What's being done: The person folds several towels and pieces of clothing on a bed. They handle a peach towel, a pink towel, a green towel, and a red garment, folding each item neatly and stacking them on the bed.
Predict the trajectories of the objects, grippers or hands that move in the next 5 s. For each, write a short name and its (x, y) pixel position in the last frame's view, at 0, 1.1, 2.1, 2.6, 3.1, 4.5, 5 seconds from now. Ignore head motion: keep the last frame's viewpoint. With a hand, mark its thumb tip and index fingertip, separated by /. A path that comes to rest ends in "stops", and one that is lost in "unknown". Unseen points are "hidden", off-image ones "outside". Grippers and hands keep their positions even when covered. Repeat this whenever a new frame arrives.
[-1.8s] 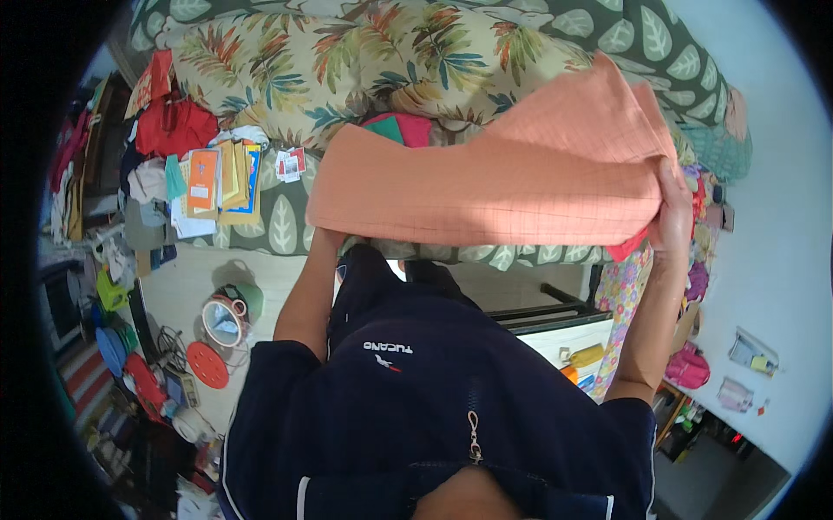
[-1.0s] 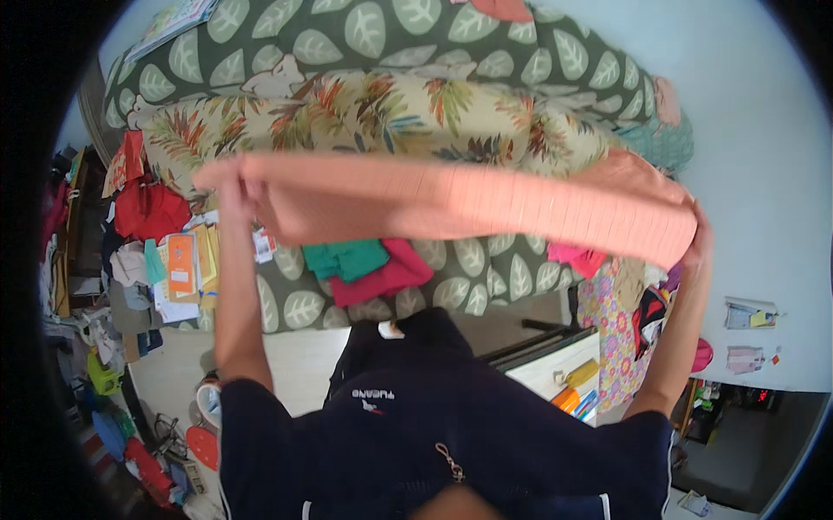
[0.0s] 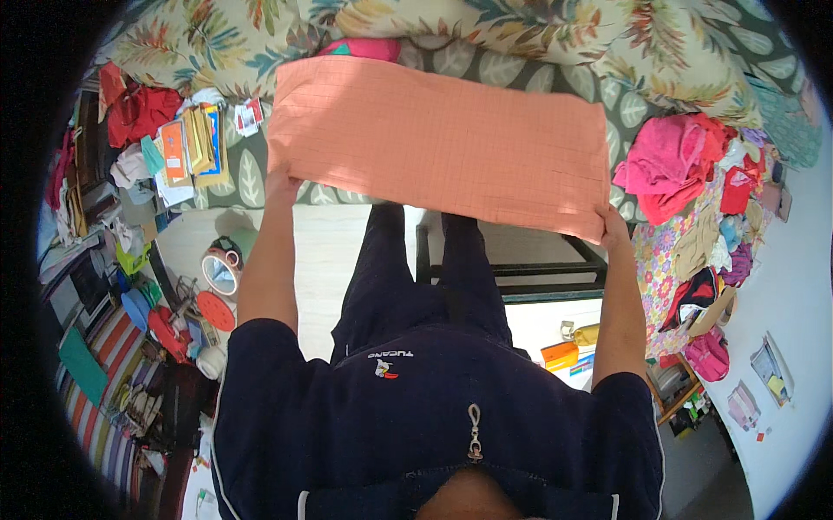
peach checked cloth: (440, 146) (323, 113) (343, 124) (354, 115) (471, 210) (492, 123) (518, 143)
left hand: (288, 156)/(290, 151) (298, 166)/(291, 144) (291, 156)/(294, 142) (275, 116)/(284, 90) (334, 173)/(336, 170) (447, 165)/(448, 140) (497, 204)/(507, 194)
right hand: (597, 206)/(594, 197) (288, 147)/(298, 132) (380, 188)/(401, 165) (448, 202)/(452, 196) (623, 241)/(624, 230) (498, 148)/(488, 144) (532, 172)/(537, 167)

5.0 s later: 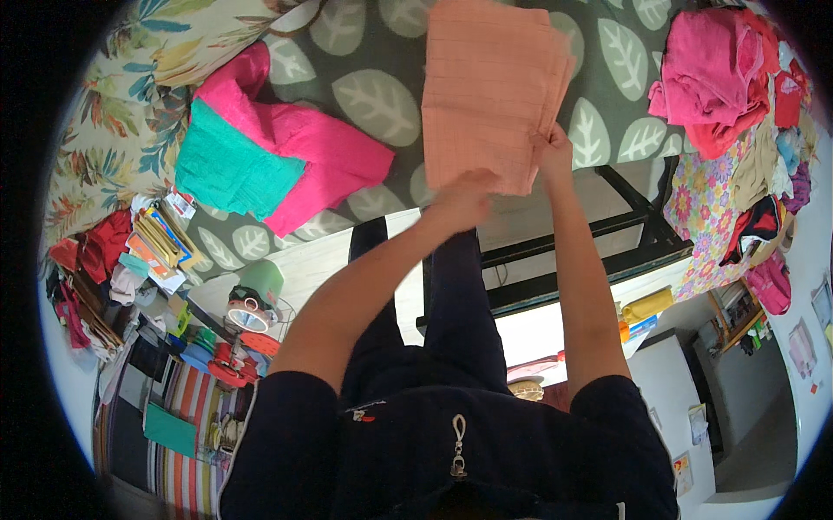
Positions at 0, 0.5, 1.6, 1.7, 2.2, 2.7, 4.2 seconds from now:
teal green cloth: (234, 166) (234, 166) (234, 166) (241, 154) (261, 138) (257, 245) (465, 91)
magenta towel: (319, 149) (319, 149) (319, 149) (319, 149) (319, 149) (319, 149) (283, 145)
left hand: (485, 201)/(497, 180) (449, 102)/(448, 61) (263, 206)/(254, 211) (237, 196)/(232, 204) (242, 177)/(236, 184) (231, 232)/(250, 208) (257, 180)/(254, 182)
right hand: (527, 134)/(533, 121) (486, 104)/(491, 79) (281, 159)/(278, 123) (264, 171)/(262, 138) (267, 132)/(279, 100) (234, 296)/(228, 255) (308, 114)/(327, 62)

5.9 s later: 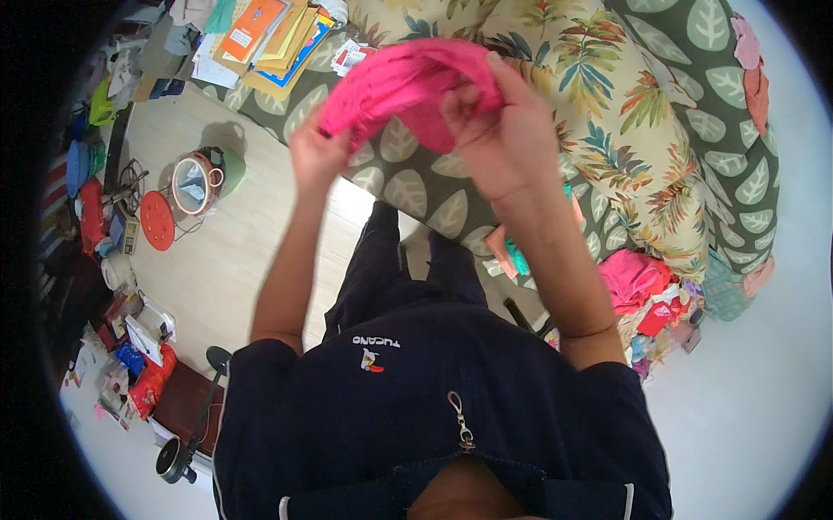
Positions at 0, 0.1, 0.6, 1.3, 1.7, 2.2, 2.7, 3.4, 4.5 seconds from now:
magenta towel: (414, 84) (421, 74) (498, 158) (470, 168) (467, 163) (465, 164) (467, 165) (473, 166) (481, 168)
left hand: (353, 119)/(346, 102) (318, 77)/(314, 51) (417, 201)/(450, 183) (437, 180)/(446, 177) (428, 166)/(421, 147) (427, 158)/(397, 140) (427, 149)/(420, 150) (429, 147)/(424, 145) (482, 186)/(504, 165)
right hand: (493, 64)/(479, 60) (537, 50)/(522, 45) (607, 236)/(594, 214) (523, 224)/(513, 223) (509, 208)/(500, 211) (492, 193)/(495, 199) (493, 193)/(486, 193) (491, 190)/(491, 185) (517, 221)/(539, 220)

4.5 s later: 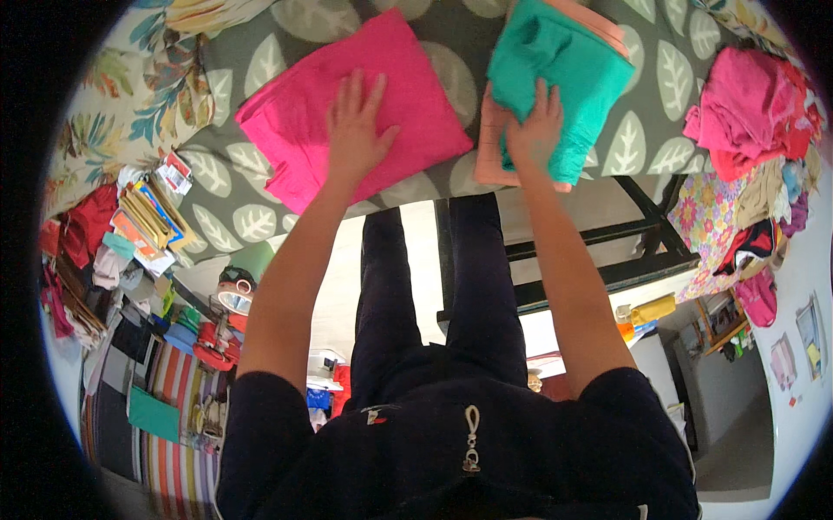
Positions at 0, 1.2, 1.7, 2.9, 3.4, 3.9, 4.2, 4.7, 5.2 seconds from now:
teal green cloth: (560, 84) (560, 84) (560, 84) (560, 84) (560, 84) (560, 84) (560, 84) (560, 84) (537, 5)
magenta towel: (354, 114) (349, 113) (258, 216) (552, 93) (570, 94) (692, 128) (613, 119) (565, 106) (590, 117)
left hand: (392, 123)/(376, 74) (339, 183)/(326, 166) (300, 159)/(317, 143) (519, 104)/(499, 78) (497, 91)/(486, 80) (507, 19)/(501, 9) outside (525, 101)/(484, 69) (603, 125)/(581, 99)
right hand: (506, 110)/(543, 82) (389, 119)/(399, 97) (402, 354)/(333, 264) (590, 148)/(573, 145) (650, 150)/(637, 134) (731, 264)/(732, 211) (537, 225)/(537, 206) (583, 186)/(593, 194) (625, 174)/(595, 161)

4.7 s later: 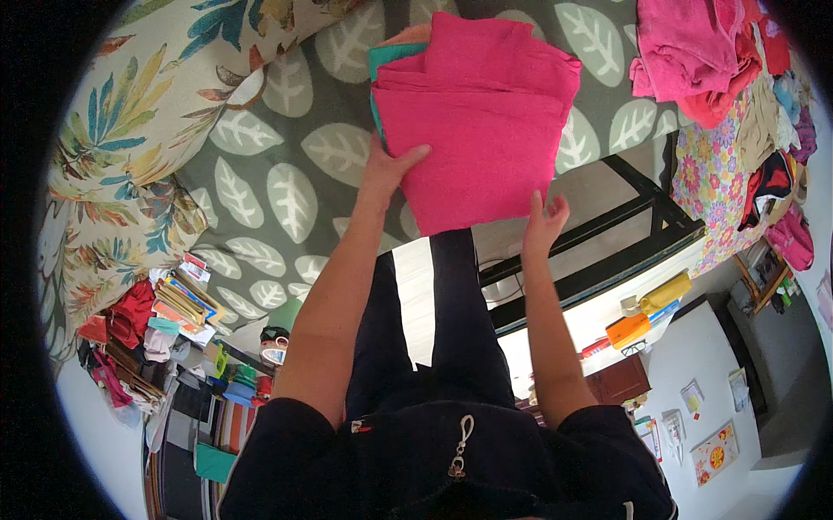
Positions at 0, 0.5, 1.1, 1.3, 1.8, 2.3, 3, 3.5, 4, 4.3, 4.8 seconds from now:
magenta towel: (475, 127) (488, 134) (653, 276) (659, 341) hidden hidden hidden hidden hidden hidden hidden
light pink towel: (687, 45) (687, 45) (687, 45) (687, 45) (687, 45) (687, 45) (687, 45) (687, 45) (680, 21) (698, 6) (630, 7)
left hand: (424, 144)/(391, 122) (465, 155)/(457, 128) outside outside unknown
right hand: (535, 195)/(556, 197) (564, 172)/(537, 165) (669, 234)/(635, 187) (705, 262)/(669, 208) unknown

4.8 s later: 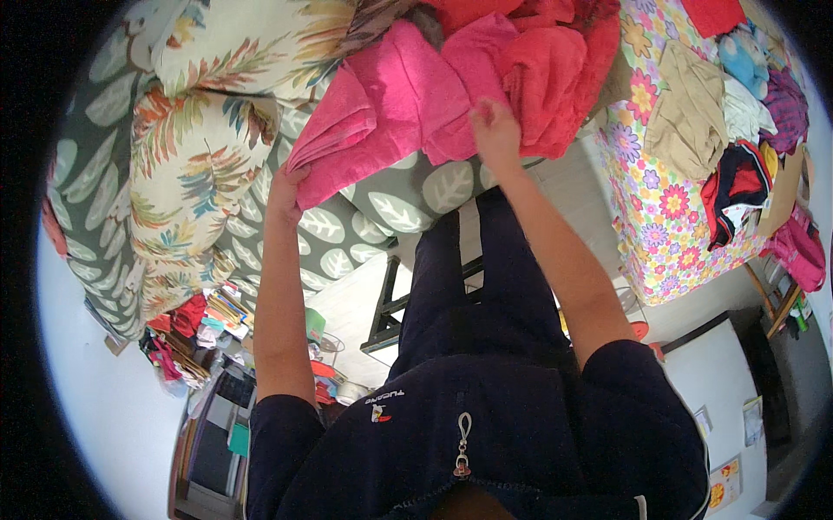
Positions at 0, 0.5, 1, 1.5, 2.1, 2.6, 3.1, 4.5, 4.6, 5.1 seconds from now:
light pink towel: (364, 117) (381, 131) (379, 197) (323, 214) (341, 168) stops
small pink towel: (471, 78) (471, 78) (471, 78) (471, 78) (465, 100) (436, 110) (404, 155) (394, 211) (350, 213) (405, 214)
left hand: (310, 168)/(313, 149) (351, 196)/(349, 189) (360, 224)/(368, 219) (298, 267)/(303, 253) (378, 218)/(382, 214) (418, 143)/(434, 141) (384, 178)/(388, 173) (377, 238)/(375, 211) (400, 247)/(396, 215) (447, 271)/(454, 258)
right hand: (469, 113)/(478, 101) (435, 101)/(460, 78) (445, 168)/(453, 152) (393, 172)/(403, 143) (506, 111)/(520, 106) (447, 154)/(461, 131) (468, 186)/(466, 195) (511, 167)/(500, 166) (521, 169)/(516, 174) (448, 159)/(457, 143)

